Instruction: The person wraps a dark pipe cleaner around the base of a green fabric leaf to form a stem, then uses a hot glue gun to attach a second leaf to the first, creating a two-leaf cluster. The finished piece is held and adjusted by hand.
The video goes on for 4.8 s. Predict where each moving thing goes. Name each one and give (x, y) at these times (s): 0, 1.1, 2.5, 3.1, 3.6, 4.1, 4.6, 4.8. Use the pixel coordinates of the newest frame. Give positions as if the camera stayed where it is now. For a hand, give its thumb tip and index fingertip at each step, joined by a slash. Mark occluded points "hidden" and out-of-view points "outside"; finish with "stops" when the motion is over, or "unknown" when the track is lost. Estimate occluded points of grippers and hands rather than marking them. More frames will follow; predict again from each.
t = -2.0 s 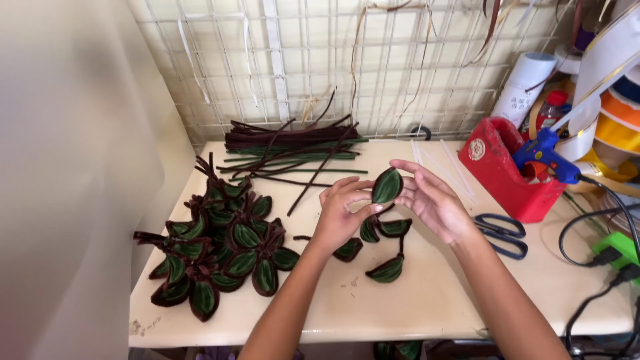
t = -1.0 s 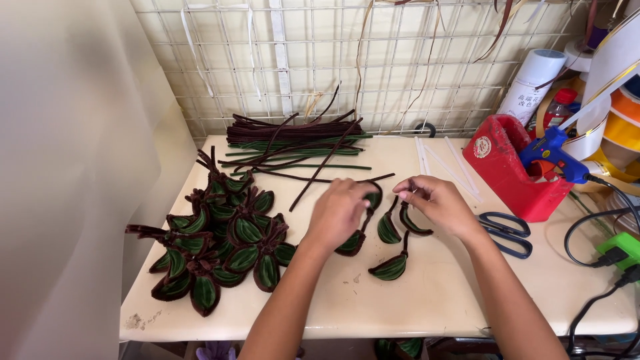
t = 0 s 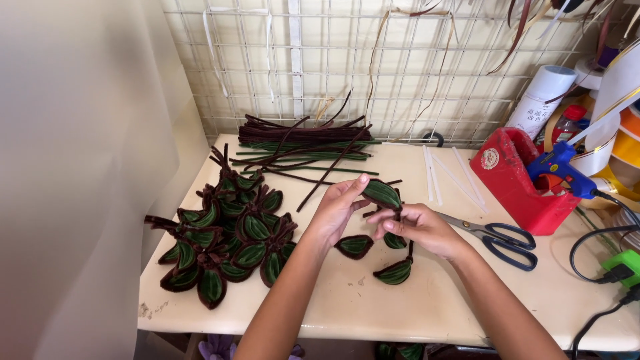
green pipe-cleaner leaf with dark edge: (381, 194) (393, 199) (390, 201) (389, 208) (390, 210) (397, 196) (383, 206) (386, 213)
left hand: (370, 175)/(381, 185) (393, 208)/(386, 195) (378, 206)/(376, 206) (381, 204)/(376, 201) (382, 205)/(377, 207) (398, 216)/(388, 224) (369, 199)/(389, 189) (371, 198)/(394, 193)
right hand: (383, 224)/(371, 222) (398, 199)/(396, 200) (394, 203)/(392, 195) (399, 201)/(393, 193) (397, 203)/(395, 195) (411, 195)/(411, 188) (409, 204)/(391, 209) (384, 231)/(376, 231)

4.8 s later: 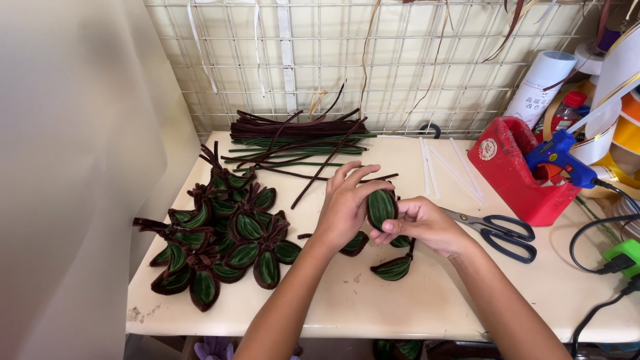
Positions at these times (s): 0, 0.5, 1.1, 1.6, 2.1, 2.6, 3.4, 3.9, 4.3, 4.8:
green pipe-cleaner leaf with dark edge: (381, 209) (378, 204) (381, 202) (381, 207) (382, 208) (386, 220) (390, 199) stops
left hand: (366, 193)/(390, 188) (359, 193)/(375, 184) (360, 191)/(368, 182) (366, 194)/(386, 186) (363, 206)/(393, 187) (378, 212)/(405, 196) (385, 199)/(384, 197) (384, 198)/(383, 196) (385, 202)/(381, 202) (388, 204)/(383, 205)
right hand: (380, 227)/(371, 227) (380, 217)/(382, 237) (379, 215)/(386, 207) (381, 221)/(366, 232) (369, 226)/(371, 246) (374, 220)/(360, 235) (401, 192)/(379, 201) (396, 190)/(392, 189) (390, 202)/(388, 195) (398, 199)/(389, 194)

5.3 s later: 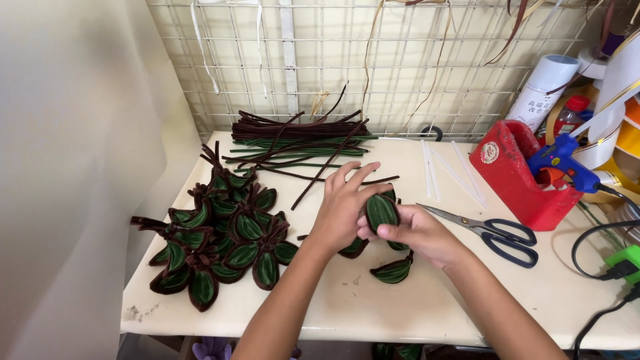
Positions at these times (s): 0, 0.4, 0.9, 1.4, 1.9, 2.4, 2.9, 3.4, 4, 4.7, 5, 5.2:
green pipe-cleaner leaf with dark edge: (381, 213) (386, 215) (381, 187) (384, 192) (385, 186) (382, 195) (383, 200) (354, 194) hidden hidden hidden hidden
green pipe-cleaner leaf with dark edge: (398, 244) (398, 244) (398, 244) (398, 244) (398, 244) (398, 244) (398, 244) (397, 236) (381, 209) (371, 186) (377, 182) (381, 184)
left hand: (379, 208)/(393, 188) (391, 231)/(395, 200) (379, 201)/(377, 198) (386, 205)/(379, 212) (379, 197)/(372, 198) (384, 200)/(380, 219) (391, 204)/(390, 222) (348, 201)/(340, 213) (363, 198)/(381, 171) (357, 191)/(358, 177) (364, 190)/(360, 187) (369, 190)/(362, 186)
right hand: (373, 228)/(358, 217) (374, 228)/(359, 224) (394, 200)/(393, 171) (396, 193)/(393, 179) (399, 194)/(401, 180) (393, 200)/(397, 171) (395, 199)/(384, 185) (389, 235)/(403, 235) (393, 221)/(383, 215) (392, 212)/(396, 181) (388, 203)/(393, 177) (392, 199)/(397, 179)

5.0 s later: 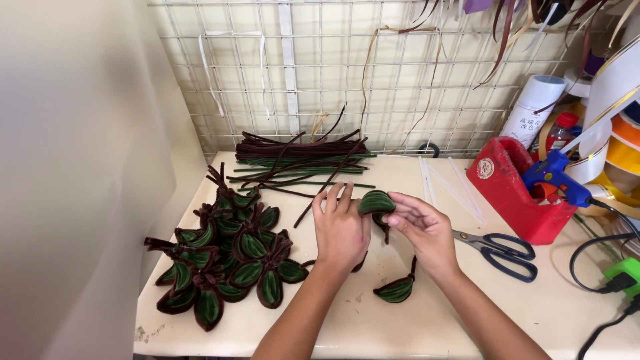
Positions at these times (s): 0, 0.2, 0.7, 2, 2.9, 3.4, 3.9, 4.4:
green pipe-cleaner leaf with dark edge: (376, 202) (380, 204) (381, 205) (378, 242) (377, 234) (387, 208) (388, 208) (390, 212)
left hand: (365, 207)/(360, 205) (369, 208)/(362, 204) (371, 209)/(364, 199) (361, 236)/(404, 211) (360, 222)/(396, 194) (383, 214)/(380, 210) (382, 218)/(379, 217) (389, 223)/(385, 218)
right hand: (388, 220)/(392, 194) (392, 216)/(396, 196) (397, 211)/(399, 197) (377, 244)/(353, 247) (383, 236)/(362, 243) (387, 217)/(387, 212) (395, 216)/(392, 216) (398, 216)/(395, 217)

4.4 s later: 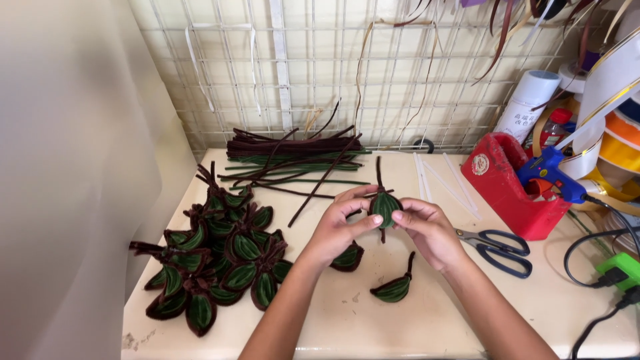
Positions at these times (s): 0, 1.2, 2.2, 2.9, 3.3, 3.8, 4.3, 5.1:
green pipe-cleaner leaf with dark edge: (385, 209) (371, 225) (372, 225) (377, 213) (376, 208) (377, 211) (377, 208) (354, 203)
left hand: (384, 220)/(380, 215) (354, 208)/(375, 188) (357, 226)/(382, 186) (401, 235)/(403, 239) (369, 203)/(372, 214) (372, 209)/(376, 216) (371, 218)/(370, 221) (349, 200)/(344, 212)
right hand: (393, 212)/(390, 213) (378, 229)/(370, 221) (368, 247)/(359, 242) (383, 210)/(381, 200) (392, 207)/(382, 199) (384, 211)/(382, 207) (386, 211)/(386, 205) (402, 211)/(400, 217)

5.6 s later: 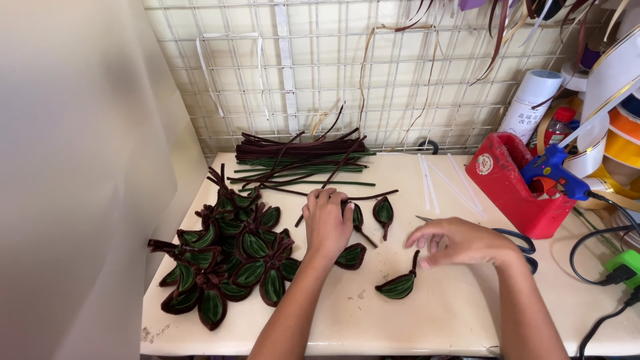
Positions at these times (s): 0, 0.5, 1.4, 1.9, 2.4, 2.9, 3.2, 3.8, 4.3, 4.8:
green pipe-cleaner leaf with dark edge: (396, 286) (388, 291) (393, 195) (385, 207) (378, 237) (380, 235) (378, 233) (375, 225) (383, 234) (385, 239)
left hand: (350, 206)/(346, 201) (357, 195)/(360, 197) (387, 218)/(381, 208) (388, 219)/(401, 231) (384, 217)/(403, 196) (375, 228)/(398, 197) (391, 223)/(400, 193) (380, 211)/(387, 190) (377, 210)/(391, 189) (390, 220)/(405, 199)
right hand: (421, 265)/(411, 247) (410, 301)/(399, 283) (388, 213)/(387, 211) (417, 191)/(391, 221) (372, 256)/(367, 255) (378, 246)/(375, 253) (374, 248)/(370, 256) (380, 240)/(375, 251) (376, 233)/(370, 248) (377, 235)/(368, 244)

